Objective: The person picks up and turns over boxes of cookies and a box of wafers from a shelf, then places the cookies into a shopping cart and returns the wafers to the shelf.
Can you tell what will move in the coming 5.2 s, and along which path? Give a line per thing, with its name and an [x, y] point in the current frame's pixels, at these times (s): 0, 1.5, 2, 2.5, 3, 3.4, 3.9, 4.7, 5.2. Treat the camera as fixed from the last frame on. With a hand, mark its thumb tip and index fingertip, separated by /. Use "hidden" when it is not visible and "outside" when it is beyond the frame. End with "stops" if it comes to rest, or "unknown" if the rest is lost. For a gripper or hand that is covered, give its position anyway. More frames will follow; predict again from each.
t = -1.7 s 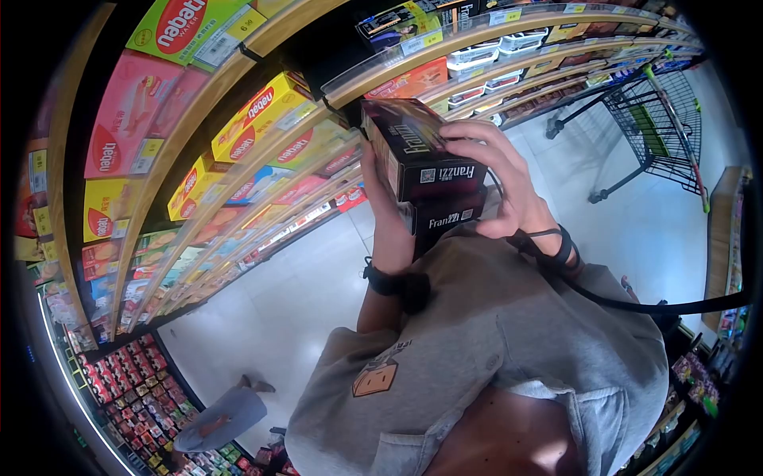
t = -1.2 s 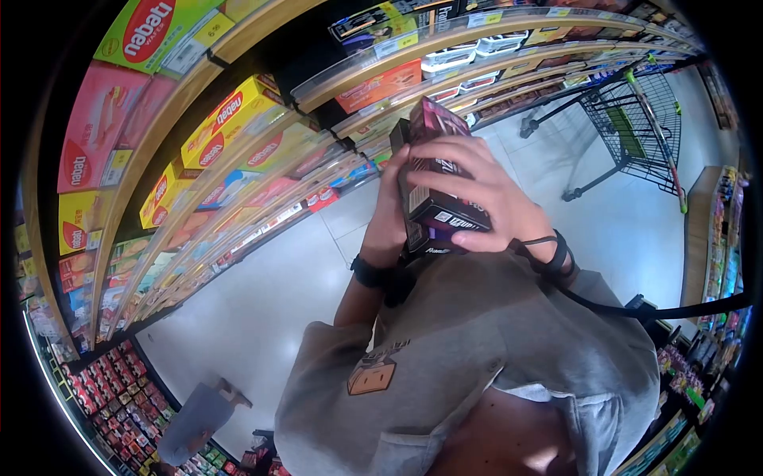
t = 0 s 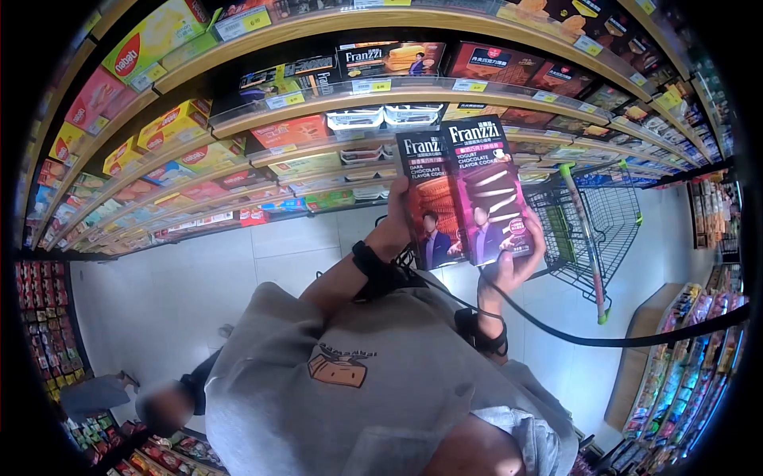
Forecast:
purple Franzzi cookie box: [486, 190] [557, 314] [563, 287] [579, 316] [574, 315] [579, 314] [594, 308] [586, 309] [581, 304]
brown Franzzi cookie box: [429, 196] [527, 315] [538, 307] [562, 343] [558, 340] [563, 339] [578, 317] [567, 321] [563, 312]
left hand: [406, 169]/[454, 171] [544, 303]/[552, 282] [544, 264]/[563, 257] [562, 304]/[583, 290] [554, 285]/[577, 285] [559, 284]/[580, 282] [584, 288]/[590, 281] [575, 293]/[579, 276] [569, 286]/[574, 270]
right hand: [505, 247]/[530, 215] [542, 359]/[576, 320] [548, 346]/[581, 304] [552, 347]/[605, 315] [558, 352]/[605, 320] [564, 351]/[610, 320] [579, 355]/[613, 316] [568, 355]/[603, 328] [564, 349]/[597, 319]

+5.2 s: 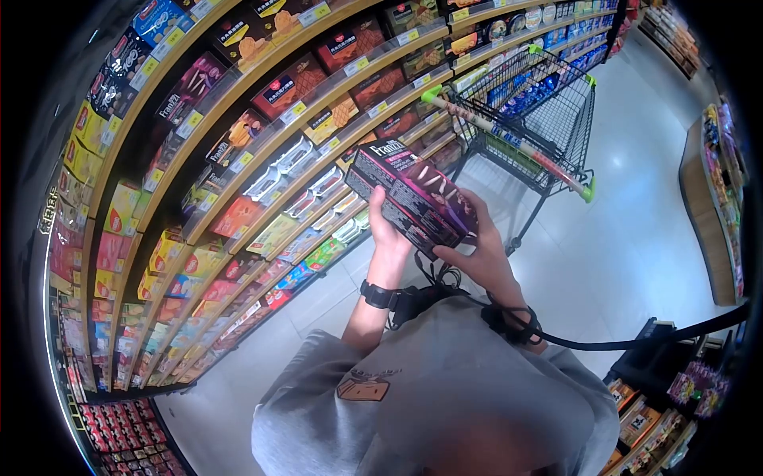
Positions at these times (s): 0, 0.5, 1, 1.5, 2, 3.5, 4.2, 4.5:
purple Franzzi cookie box: [421, 188] [444, 181] [461, 176] [570, 169] [619, 228] [557, 184] [550, 195] [544, 208]
brown Franzzi cookie box: [399, 209] [422, 202] [436, 197] [543, 170] [599, 223] [542, 194] [542, 202] hidden
shopping cart with green trim: [522, 119] [522, 119] [522, 119] [535, 114] [532, 110] [507, 156] [509, 149] [506, 145]
left hand: [375, 183]/[404, 166] [403, 175]/[429, 166] [431, 168]/[452, 160] [511, 137]/[514, 130] [528, 171]/[537, 147] [506, 225]/[503, 219] stops
right hand: [439, 246]/[463, 188] [461, 229]/[480, 184] [475, 230]/[499, 179] [566, 221]/[572, 198] [603, 268]/[613, 256] [557, 193]/[577, 191] [541, 204]/[556, 195] [536, 210]/[549, 203]

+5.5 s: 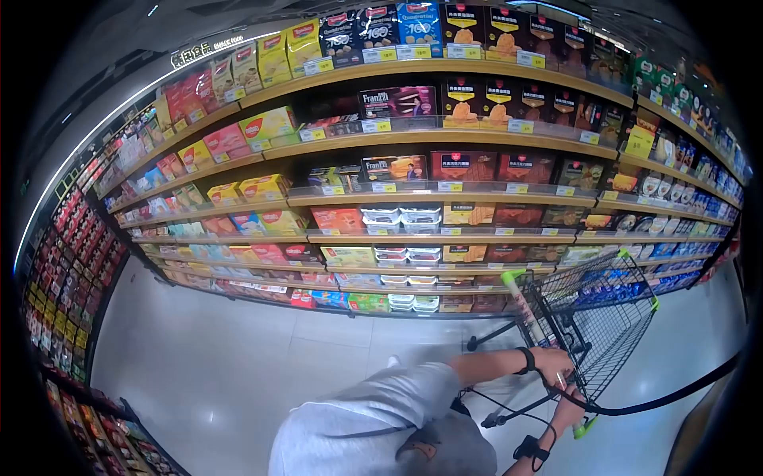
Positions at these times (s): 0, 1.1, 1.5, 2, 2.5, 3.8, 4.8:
pair of Franzzi cookie boxes, purple and brown: [398, 102] [404, 106] [410, 106] [410, 137] [420, 221] [457, 275] [439, 347]
shopping cart with green trim: [590, 324] [583, 303] [567, 293] [565, 291] [573, 299] [586, 330] [593, 351]
left hand: [552, 379]/[561, 372] [400, 103]/[388, 86] [391, 108]/[389, 87] [382, 136]/[371, 99] [417, 203]/[399, 173] [483, 268]/[502, 255] [468, 347]/[498, 333]
right hand: [574, 380]/[571, 390] [531, 308]/[534, 321] [534, 295]/[535, 309] [531, 286]/[532, 300] [519, 280]/[524, 297] [529, 320]/[539, 323] [551, 350]/[555, 353]

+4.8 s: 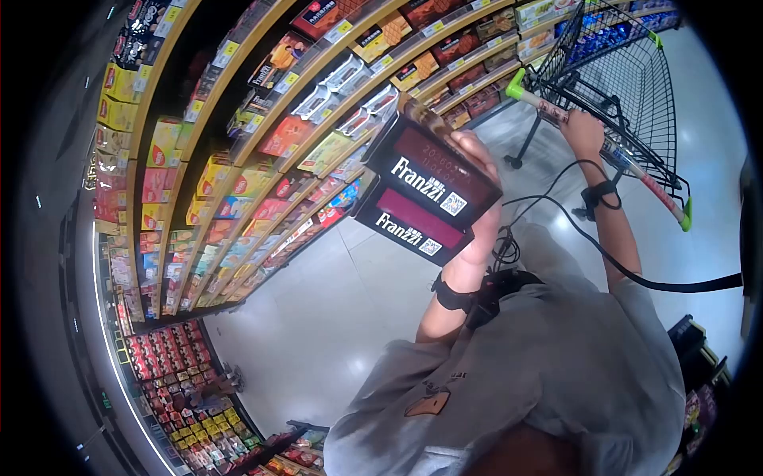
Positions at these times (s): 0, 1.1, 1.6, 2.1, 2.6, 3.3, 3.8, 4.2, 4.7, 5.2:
pair of Franzzi cookie boxes, purple and brown: [427, 181] [584, 96] [575, 91] stops
purple Franzzi cookie box: hidden hidden [234, 18] [234, 18] [234, 18] [234, 18] [237, 18] [215, 14] [194, 30] [217, 17]
shopping cart with green trim: [614, 101] [629, 90] [596, 66] [594, 69] [584, 59] [580, 62] [582, 58] [580, 59] [576, 60] [580, 55]
left hand: [416, 171]/[446, 130] [587, 79]/[590, 84] [326, 18]/[336, 19] [234, 5]/[229, 5] outside outside [242, 16]/[237, 17] [218, 22]/[207, 7] [188, 41]/[174, 25] [200, 37]/[193, 40]
right hand: [564, 116]/[572, 119] [565, 123]/[571, 129] [566, 122]/[574, 123] [567, 122]/[575, 121] [562, 120]/[571, 118] [563, 114]/[572, 114] [556, 103]/[567, 105] stops

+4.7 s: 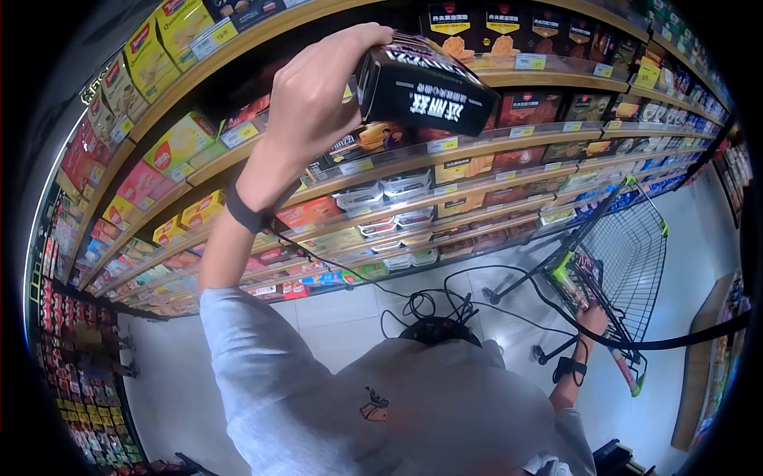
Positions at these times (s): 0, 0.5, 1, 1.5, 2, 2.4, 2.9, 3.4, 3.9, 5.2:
purple Franzzi cookie box: [420, 83] [504, 120] [431, 136] [394, 191] [463, 197] [601, 255] [589, 264] [570, 279] stops
red-brown Franzzi cookie box: [244, 117] [244, 117] [244, 117] [244, 117] [244, 117] [244, 117] [244, 117] [244, 117] [261, 111] [388, 92]
shopping cart with green trim: [614, 271] [620, 269] [616, 266] [613, 264] [613, 265] [630, 273] [610, 266] [604, 270] [603, 271] [603, 279]
left hand: [364, 72]/[389, 31] [450, 129]/[447, 127] [401, 144]/[395, 93] [390, 174]/[410, 149] [449, 185]/[463, 168] [593, 241]/[594, 241] [577, 243]/[576, 247] [320, 71]/[311, 60] [293, 78]/[274, 99] [405, 116]/[363, 59]
right hand: [583, 302]/[589, 306] [584, 303]/[589, 305] [585, 301]/[590, 303] [583, 295]/[589, 299] [582, 288]/[589, 292] [576, 280]/[583, 281] [557, 298]/[565, 296] [552, 297]/[560, 299] [555, 299]/[563, 298] [564, 329]/[572, 320]

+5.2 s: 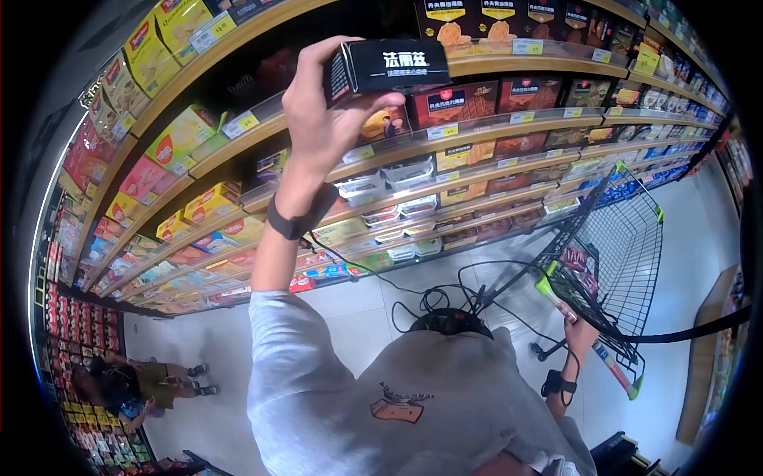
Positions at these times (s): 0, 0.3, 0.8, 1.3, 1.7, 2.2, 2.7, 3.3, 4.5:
red-brown Franzzi cookie box: [384, 71] [453, 181] [484, 147] [468, 173] [462, 197] [471, 215] [483, 230] [476, 219] hidden
left hand: [401, 94]/[358, 41] [437, 178]/[451, 140] [427, 145]/[404, 106] [412, 171]/[395, 135] [418, 196]/[426, 166] [419, 189]/[444, 180] [438, 201]/[465, 196] [447, 207]/[460, 195] [541, 215]/[541, 215]

